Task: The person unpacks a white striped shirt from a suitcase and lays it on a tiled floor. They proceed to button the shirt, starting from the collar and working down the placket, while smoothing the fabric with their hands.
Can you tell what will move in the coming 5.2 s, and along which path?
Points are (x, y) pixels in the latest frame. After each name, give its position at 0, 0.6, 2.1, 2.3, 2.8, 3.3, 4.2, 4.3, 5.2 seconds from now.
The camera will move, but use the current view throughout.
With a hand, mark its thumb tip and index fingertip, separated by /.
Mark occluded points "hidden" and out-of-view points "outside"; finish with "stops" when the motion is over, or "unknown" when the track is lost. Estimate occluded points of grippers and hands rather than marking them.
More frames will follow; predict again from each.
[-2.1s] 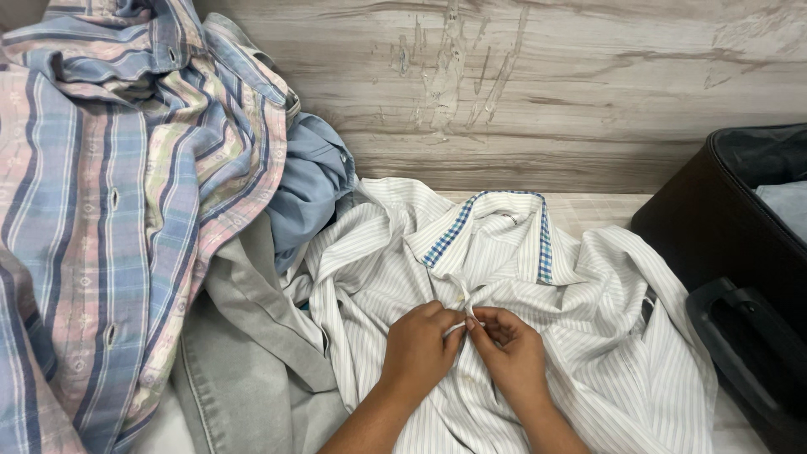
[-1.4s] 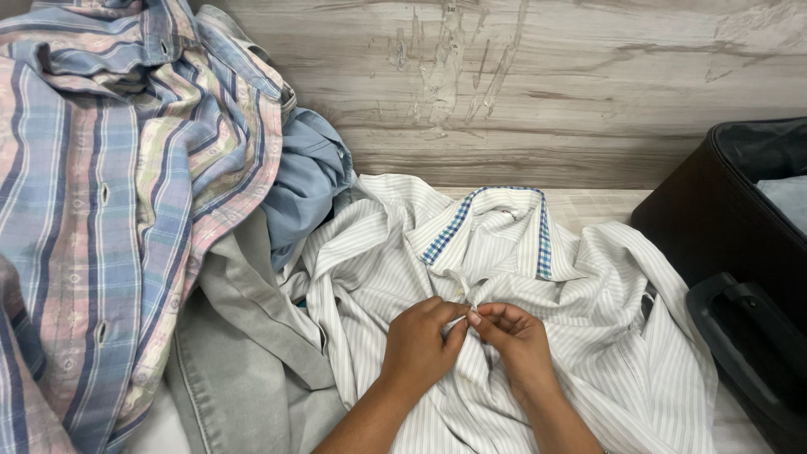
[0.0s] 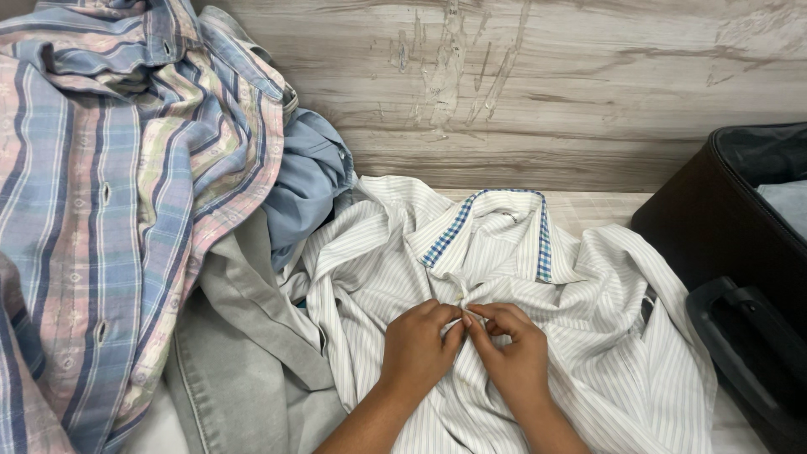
left hand: (460, 325)/(458, 317) (463, 326)/(462, 316) (461, 327)/(458, 320) (461, 328)/(460, 319) (465, 325)/(464, 318) (467, 330)/(462, 322) (446, 309)/(441, 286) (488, 377)/(464, 338) (414, 423)/(462, 431)
right hand: (468, 323)/(471, 309) (473, 320)/(470, 312) (471, 322)/(470, 315) (471, 320)/(471, 317) (474, 315)/(473, 312) (471, 323)/(470, 319) (575, 283)/(564, 286) (598, 271)/(588, 274) (484, 300)/(487, 267)

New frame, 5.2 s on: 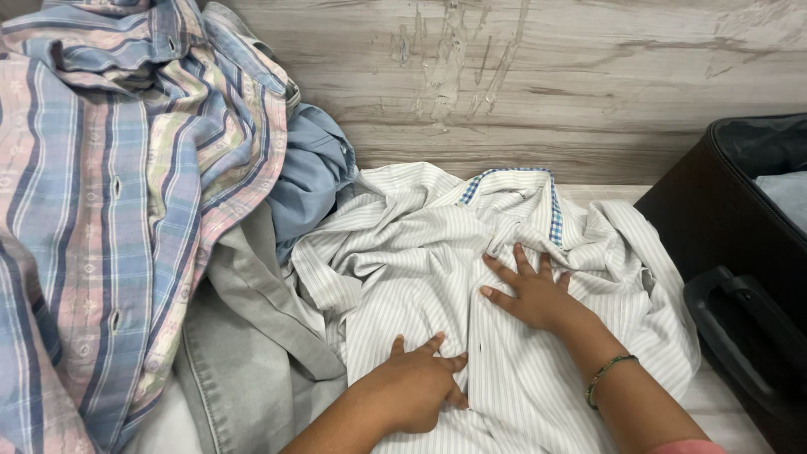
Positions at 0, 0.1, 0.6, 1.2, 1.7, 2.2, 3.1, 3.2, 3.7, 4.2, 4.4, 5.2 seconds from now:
left hand: (416, 408)/(463, 417) (421, 399)/(458, 414) (463, 299)/(467, 285) (478, 289)/(473, 290) (464, 301)/(470, 282) (478, 306)/(469, 290) (473, 303)/(471, 292) (472, 305)/(471, 295) (474, 303)/(471, 289) (470, 298)/(467, 287) (472, 299)/(473, 285) (477, 304)/(478, 297)
right hand: (484, 292)/(488, 260) (483, 294)/(487, 259) (505, 287)/(503, 272) (492, 297)/(485, 288) (498, 295)/(485, 282) (478, 297)/(482, 298) (485, 291)/(486, 287) (486, 291)/(490, 286) (483, 294)/(487, 287) (479, 295)/(479, 293) (479, 295)/(479, 290) (486, 291)/(487, 295)

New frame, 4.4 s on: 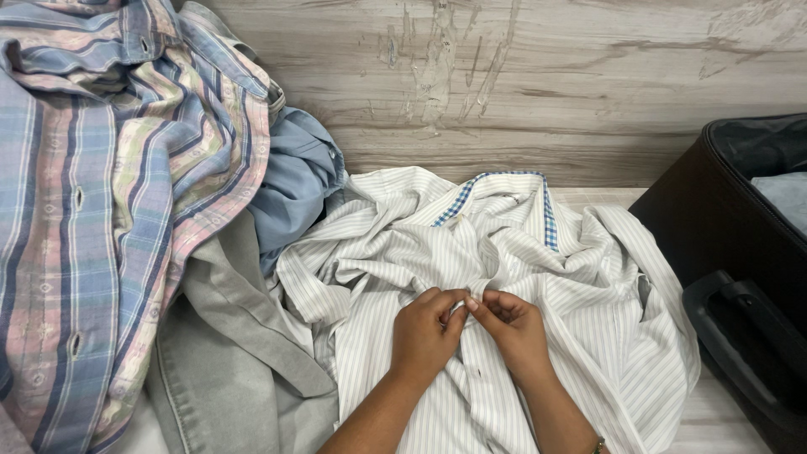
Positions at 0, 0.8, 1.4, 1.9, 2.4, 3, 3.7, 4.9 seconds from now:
white striped shirt: (492, 315) (490, 313) (491, 314) (490, 314) (492, 316) (500, 319) (489, 316) (493, 345)
left hand: (467, 309)/(467, 294) (472, 314)/(473, 306) (468, 311)/(464, 305) (472, 311)/(469, 307) (421, 275)/(410, 249) (493, 309)/(468, 299) (373, 260)/(382, 252) (477, 385)/(462, 372)
right hand: (474, 304)/(474, 298) (482, 299)/(483, 303) (475, 301)/(471, 297) (484, 297)/(477, 299) (546, 273)/(540, 278) (483, 357)/(480, 321) (517, 359)/(534, 350) (522, 394)/(517, 358)

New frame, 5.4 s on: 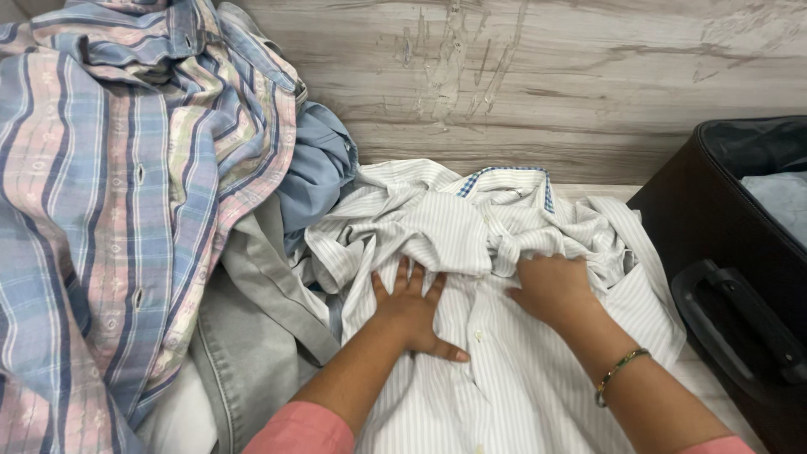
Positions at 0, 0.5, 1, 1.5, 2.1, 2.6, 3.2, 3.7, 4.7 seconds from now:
left hand: (461, 367)/(438, 269) (417, 297)/(416, 260) (439, 322)/(436, 275) (454, 366)/(441, 268) (460, 319)/(444, 263) (455, 311)/(453, 306) (453, 304)/(446, 301) (458, 310)/(452, 302) (446, 308)/(444, 302)
right hand: (507, 295)/(527, 268) (464, 298)/(461, 305) (465, 307)/(455, 293) (442, 311)/(454, 289) (476, 298)/(473, 294) (454, 310)/(466, 290) (463, 305)/(461, 298) (464, 303)/(464, 299) (457, 307)/(456, 300)

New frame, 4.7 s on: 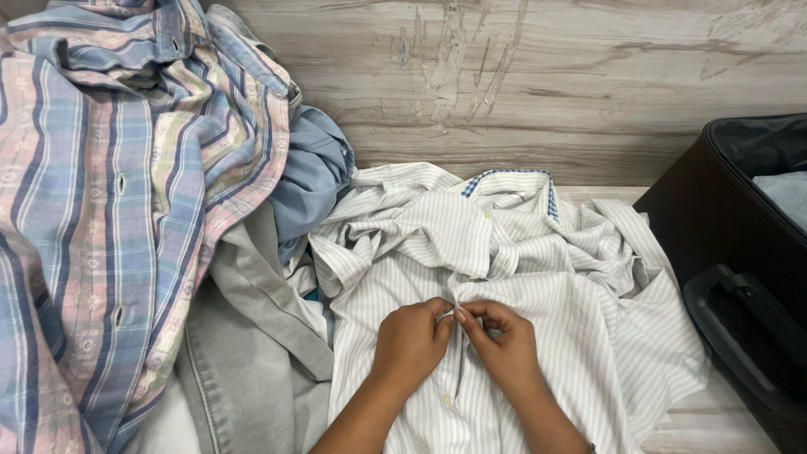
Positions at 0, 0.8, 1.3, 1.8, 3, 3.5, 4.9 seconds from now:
white striped shirt: (497, 311) (496, 311) (497, 310) (498, 312) (498, 310) (496, 312) (519, 300)
left hand: (450, 318)/(448, 312) (455, 317)/(452, 316) (460, 318)/(458, 316) (459, 313)/(461, 317) (458, 315)/(454, 313) (459, 321)/(455, 315) (515, 440)/(522, 407)
right hand: (461, 317)/(460, 310) (462, 316)/(462, 311) (469, 310)/(466, 301) (468, 314)/(465, 305) (464, 313)/(465, 304) (472, 314)/(471, 309) (421, 296)/(406, 259)

